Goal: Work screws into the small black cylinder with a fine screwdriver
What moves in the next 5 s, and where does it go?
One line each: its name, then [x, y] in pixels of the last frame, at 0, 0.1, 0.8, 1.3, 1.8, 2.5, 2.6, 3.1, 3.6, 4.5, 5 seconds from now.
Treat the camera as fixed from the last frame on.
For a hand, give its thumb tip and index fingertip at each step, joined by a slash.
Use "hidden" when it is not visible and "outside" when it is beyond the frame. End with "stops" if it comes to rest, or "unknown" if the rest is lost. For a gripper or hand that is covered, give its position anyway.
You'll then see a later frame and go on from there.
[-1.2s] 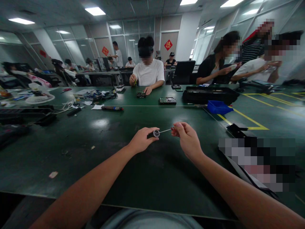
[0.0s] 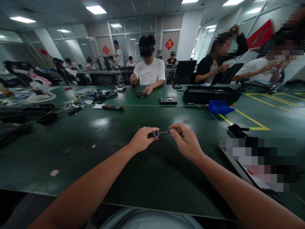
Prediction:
right hand: [171, 130]/[168, 129] [171, 128]/[168, 131] [172, 128]/[171, 127] [178, 122]/[175, 127] [176, 124]/[173, 126] [173, 125]/[172, 131] [171, 126]/[173, 134] [170, 129]/[167, 134] [173, 129]/[170, 129] [176, 125]/[174, 128] [174, 127]/[173, 131]

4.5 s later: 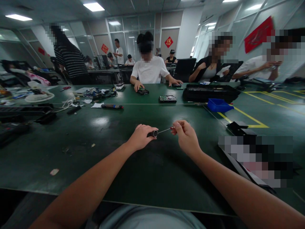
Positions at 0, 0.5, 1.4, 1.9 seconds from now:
left hand: [156, 138]/[159, 131] [155, 138]/[158, 132] [160, 140]/[160, 136] [155, 131]/[154, 129]

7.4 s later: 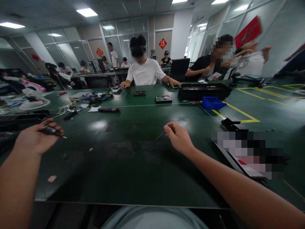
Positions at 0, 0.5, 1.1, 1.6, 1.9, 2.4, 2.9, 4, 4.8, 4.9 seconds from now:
small black cylinder with silver rim: [51, 131] [136, 130] [151, 136] [150, 134] stops
left hand: [58, 125]/[60, 121] [136, 126]/[141, 120] [152, 140]/[157, 134] [152, 138]/[154, 130] stops
right hand: [165, 126]/[165, 130] [168, 124]/[166, 128] [165, 126]/[165, 130] [169, 122]/[167, 123] [169, 123]/[167, 123] [163, 128]/[170, 134] [163, 130]/[164, 131] [166, 129]/[161, 128] [167, 124]/[165, 126] [169, 121]/[166, 125]

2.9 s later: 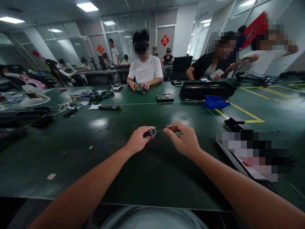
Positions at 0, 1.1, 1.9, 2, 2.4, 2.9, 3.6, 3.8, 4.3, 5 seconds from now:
right hand: [165, 130]/[166, 130] [168, 128]/[163, 127] [170, 123]/[167, 125] [172, 120]/[168, 124] [173, 120]/[171, 124] [173, 120]/[171, 124] [172, 122]/[170, 125] [172, 122]/[170, 125] [166, 126]/[168, 131] [170, 125]/[165, 125]

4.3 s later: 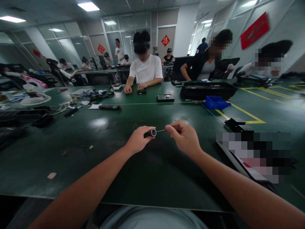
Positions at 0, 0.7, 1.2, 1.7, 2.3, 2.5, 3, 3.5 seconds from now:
fine screwdriver with red handle: [166, 130] [167, 130] [166, 128] [171, 127] [168, 129] stops
left hand: [154, 137]/[156, 128] [154, 137]/[156, 128] [154, 137]/[156, 128] [154, 137]/[157, 129] [154, 138]/[157, 129] [153, 138]/[156, 130] [152, 132]/[152, 123] [158, 135]/[157, 133]
right hand: [167, 126]/[169, 131] [170, 125]/[166, 125] [170, 124]/[168, 124] [175, 118]/[173, 123] [172, 124]/[170, 126] stops

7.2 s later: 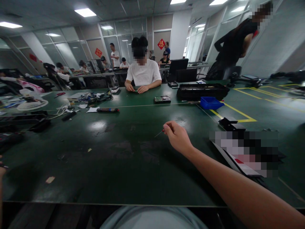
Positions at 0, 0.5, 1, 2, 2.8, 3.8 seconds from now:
small black cylinder with silver rim: hidden hidden hidden [150, 139] [147, 133] [147, 134]
right hand: [165, 125]/[163, 128] [164, 126]/[163, 128] [163, 126]/[162, 129] [159, 131]/[160, 134] [163, 128]/[161, 127] [159, 129]/[164, 133]

